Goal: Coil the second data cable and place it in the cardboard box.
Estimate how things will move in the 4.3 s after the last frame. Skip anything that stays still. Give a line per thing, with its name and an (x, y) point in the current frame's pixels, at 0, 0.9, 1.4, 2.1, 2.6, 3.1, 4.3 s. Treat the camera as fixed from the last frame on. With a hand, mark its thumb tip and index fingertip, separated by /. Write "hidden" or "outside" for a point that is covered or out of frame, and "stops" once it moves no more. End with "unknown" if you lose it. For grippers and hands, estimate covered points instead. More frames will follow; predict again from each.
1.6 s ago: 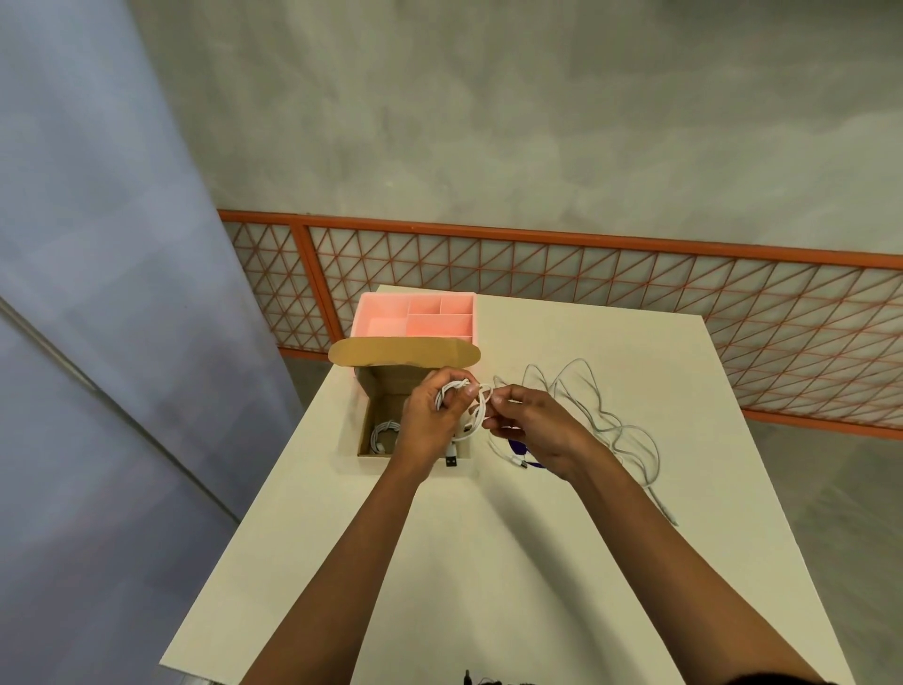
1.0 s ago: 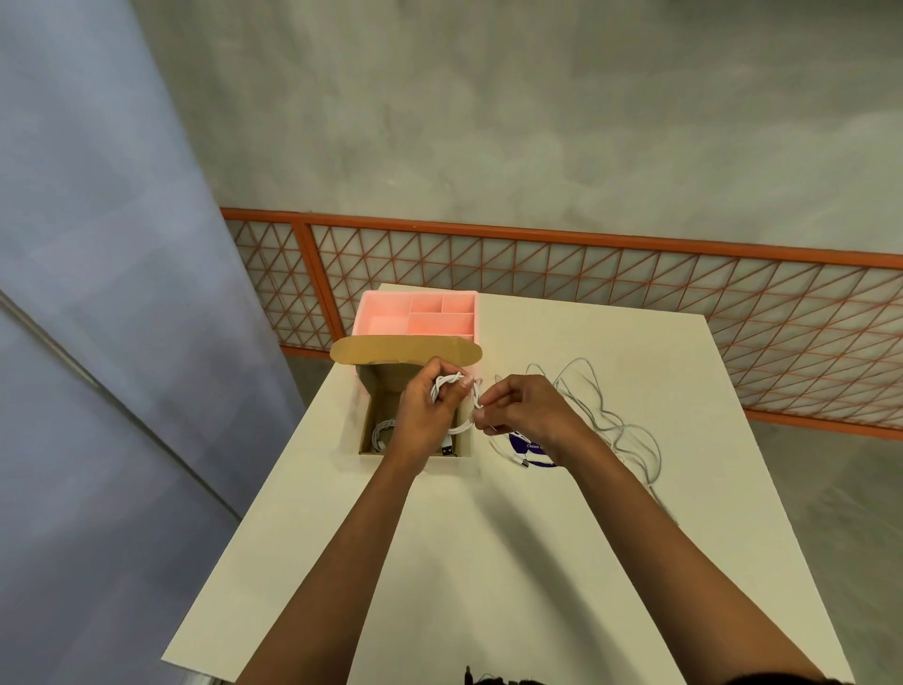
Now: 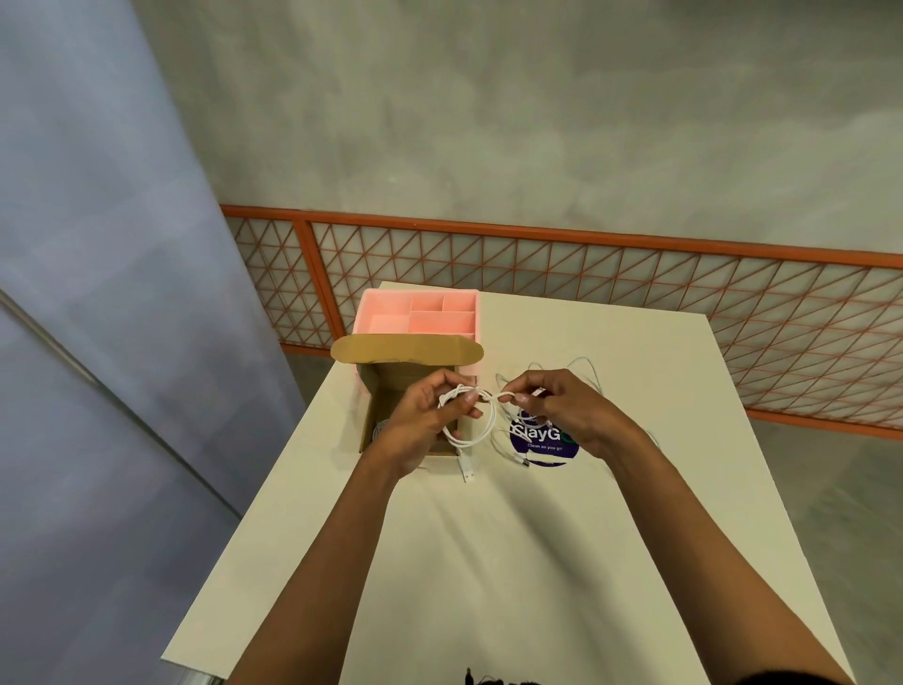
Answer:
small coiled white data cable: (468, 415) (465, 409) (461, 416) (460, 412) (463, 402) (437, 432) (403, 404)
left hand: (477, 396)/(476, 388) (481, 390)/(474, 382) (477, 396)/(478, 383) (479, 403)/(476, 390) (453, 408)/(444, 399) (416, 435)/(414, 429) (374, 457)/(343, 428)
right hand: (514, 398)/(500, 400) (489, 397)/(472, 398) (480, 413)/(471, 433) (486, 421)/(474, 407) (471, 415)/(468, 417) (451, 434)/(455, 431) (408, 405)/(421, 417)

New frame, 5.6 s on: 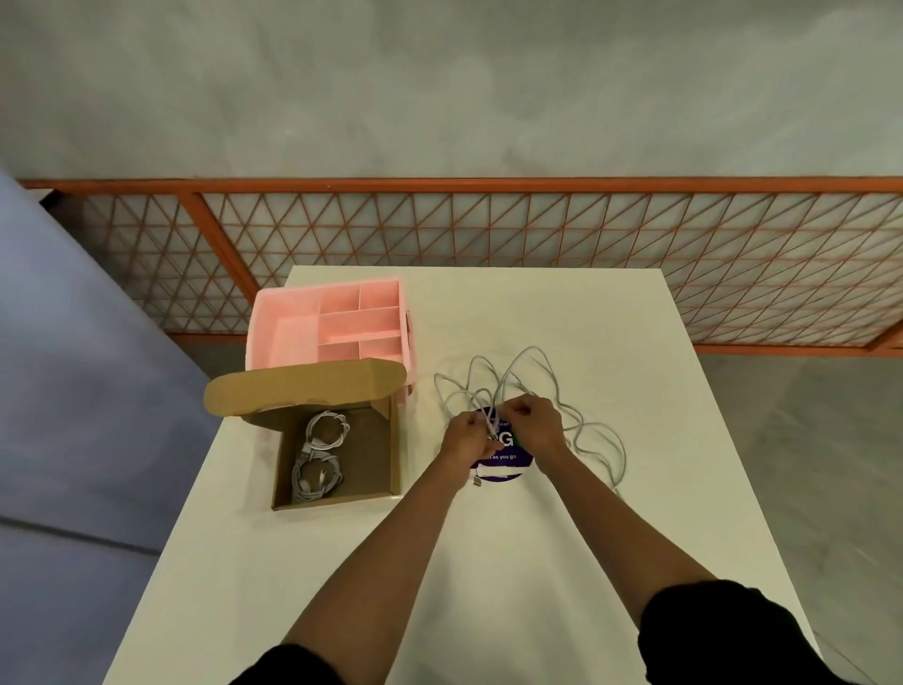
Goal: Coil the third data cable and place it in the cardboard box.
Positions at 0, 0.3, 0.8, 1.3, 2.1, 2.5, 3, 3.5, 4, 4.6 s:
long white data cable: (543, 407) (546, 407) (538, 495) (526, 517) (498, 460) (497, 413) (413, 503) (426, 494) (416, 508) (402, 479)
left hand: (480, 417)/(490, 423) (490, 424)/(499, 418) (486, 488)/(479, 504) (480, 519)/(459, 525) (393, 484)/(404, 523) (371, 480)/(379, 508) (342, 452)/(378, 428) (390, 483)/(427, 471) (386, 505)/(400, 543) (362, 484)/(418, 489)
right hand: (502, 405)/(500, 410) (514, 400)/(511, 405) (568, 381)/(557, 386) (561, 462)/(547, 425) (517, 403)/(505, 417) (525, 424)/(508, 429) (422, 553)/(427, 577) (396, 472)/(411, 476) (403, 461)/(407, 489) (420, 440)/(423, 468)

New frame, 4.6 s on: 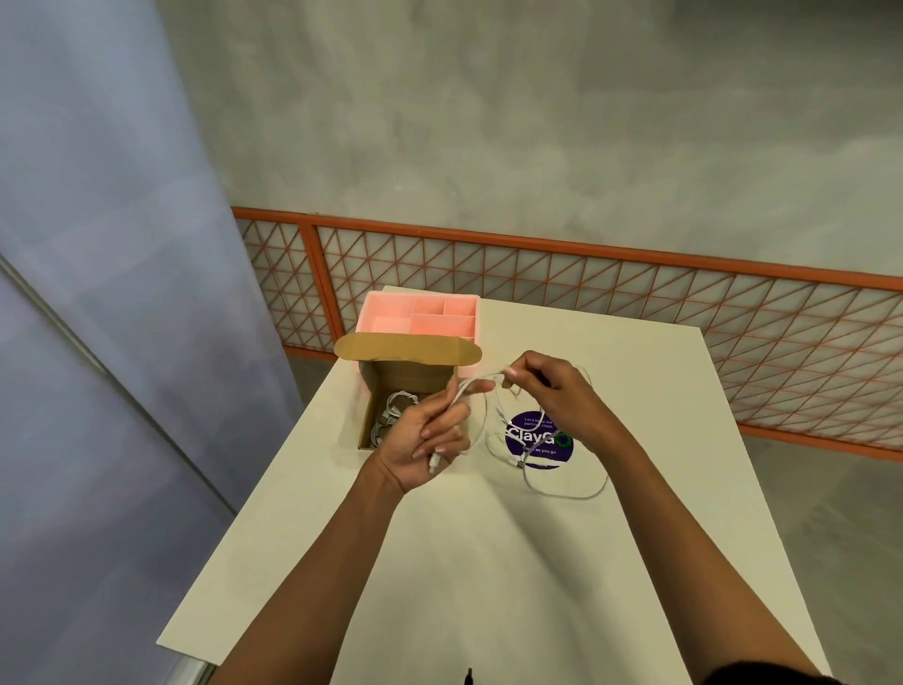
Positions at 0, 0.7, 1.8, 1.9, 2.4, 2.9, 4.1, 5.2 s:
long white data cable: (480, 410) (451, 405) (475, 417) (474, 416) (484, 413) (487, 411) (497, 424) (457, 389)
left hand: (466, 382)/(504, 388) (438, 366)/(467, 353) (469, 387)/(486, 408) (464, 384)/(472, 405) (467, 383)/(468, 409) (465, 379)/(478, 404) (483, 385)/(472, 415) (437, 355)/(458, 339)
right hand: (505, 367)/(504, 387) (447, 450)/(454, 472) (484, 362)/(484, 374) (487, 365)/(478, 389) (486, 387)/(488, 409) (492, 390)/(493, 412) (504, 352)/(500, 365) (477, 416)/(477, 443)

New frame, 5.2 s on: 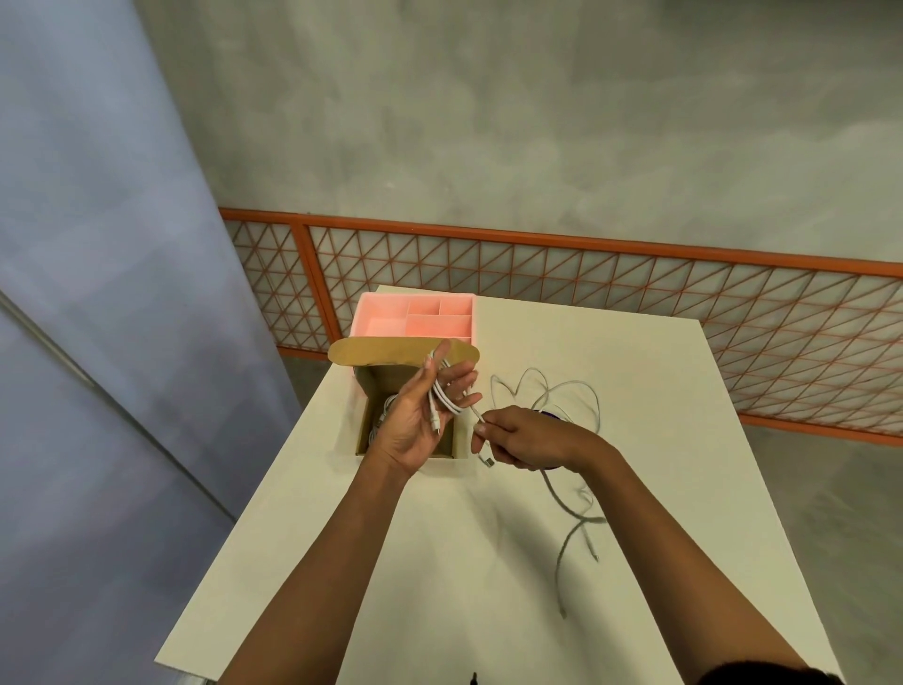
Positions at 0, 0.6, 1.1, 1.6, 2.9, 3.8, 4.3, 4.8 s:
long white data cable: (454, 395) (472, 421) (485, 427) (491, 439) (501, 406) (496, 423) (489, 422) (474, 407)
left hand: (433, 361)/(454, 343) (478, 387)/(495, 391) (487, 391)/(520, 413) (490, 403)/(483, 435) (488, 376)/(497, 396) (482, 384)/(471, 414) (476, 381)/(463, 412) (459, 368)/(450, 402)
right hand: (476, 422)/(477, 451) (485, 364)/(511, 405) (504, 353)/(515, 363) (504, 354)/(513, 373) (502, 369)/(524, 408) (536, 372)/(538, 378) (532, 334)/(541, 339) (539, 405)/(544, 407)

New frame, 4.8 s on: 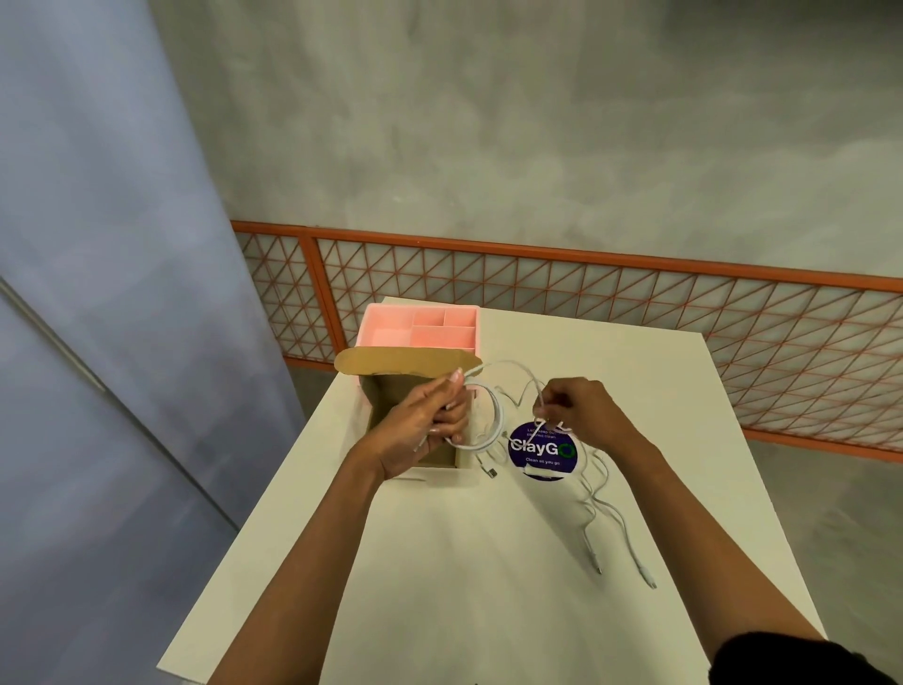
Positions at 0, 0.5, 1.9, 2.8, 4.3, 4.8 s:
long white data cable: (477, 415) (495, 428) (484, 426) (465, 432) (474, 428) (470, 419)
left hand: (462, 377)/(454, 410) (483, 392)/(472, 422) (476, 386)/(488, 409) (456, 405)/(466, 421) (460, 390)/(460, 424) (487, 390)/(493, 393)
right hand: (541, 414)/(546, 417) (534, 349)/(545, 356) (491, 434)/(496, 417) (528, 327)/(519, 346) (506, 377)/(499, 386) (521, 351)/(516, 380)

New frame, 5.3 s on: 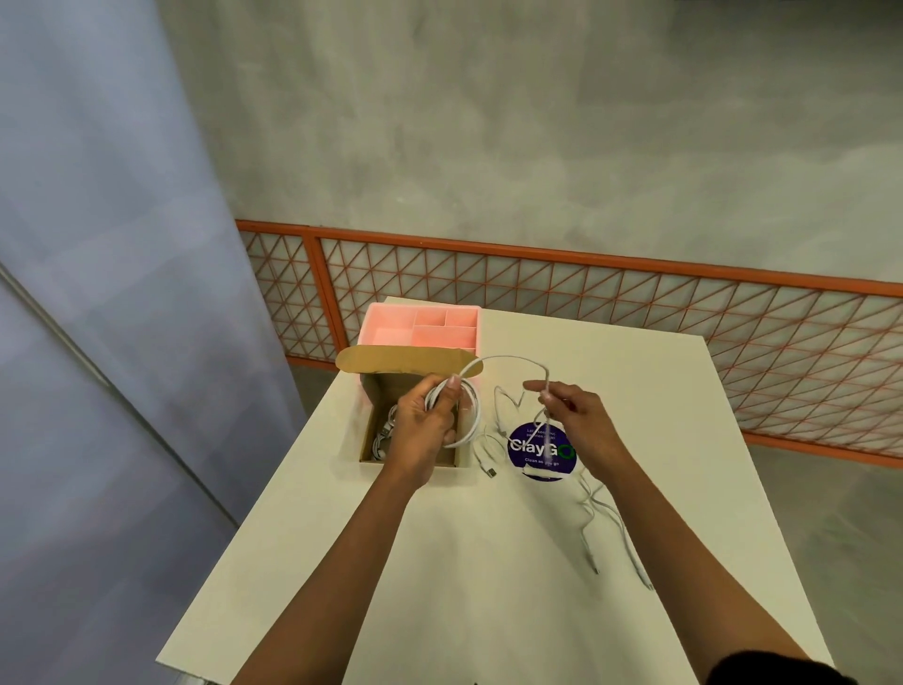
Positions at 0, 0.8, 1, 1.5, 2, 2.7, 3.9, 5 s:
long white data cable: (454, 411) (462, 417) (461, 415) (451, 422) (436, 426) (455, 429) (457, 439) (450, 426)
left hand: (456, 379)/(464, 374) (470, 386)/(477, 388) (467, 382)/(475, 384) (457, 393)/(457, 401) (435, 399)/(437, 400) (438, 406)/(451, 411) (460, 402)/(458, 426) (462, 397)/(469, 402)
right hand: (545, 394)/(525, 388) (476, 398)/(462, 406) (480, 391)/(461, 399) (486, 436)/(483, 435) (541, 344)/(531, 357) (579, 375)/(566, 372) (501, 405)/(506, 416) (558, 371)/(537, 369)

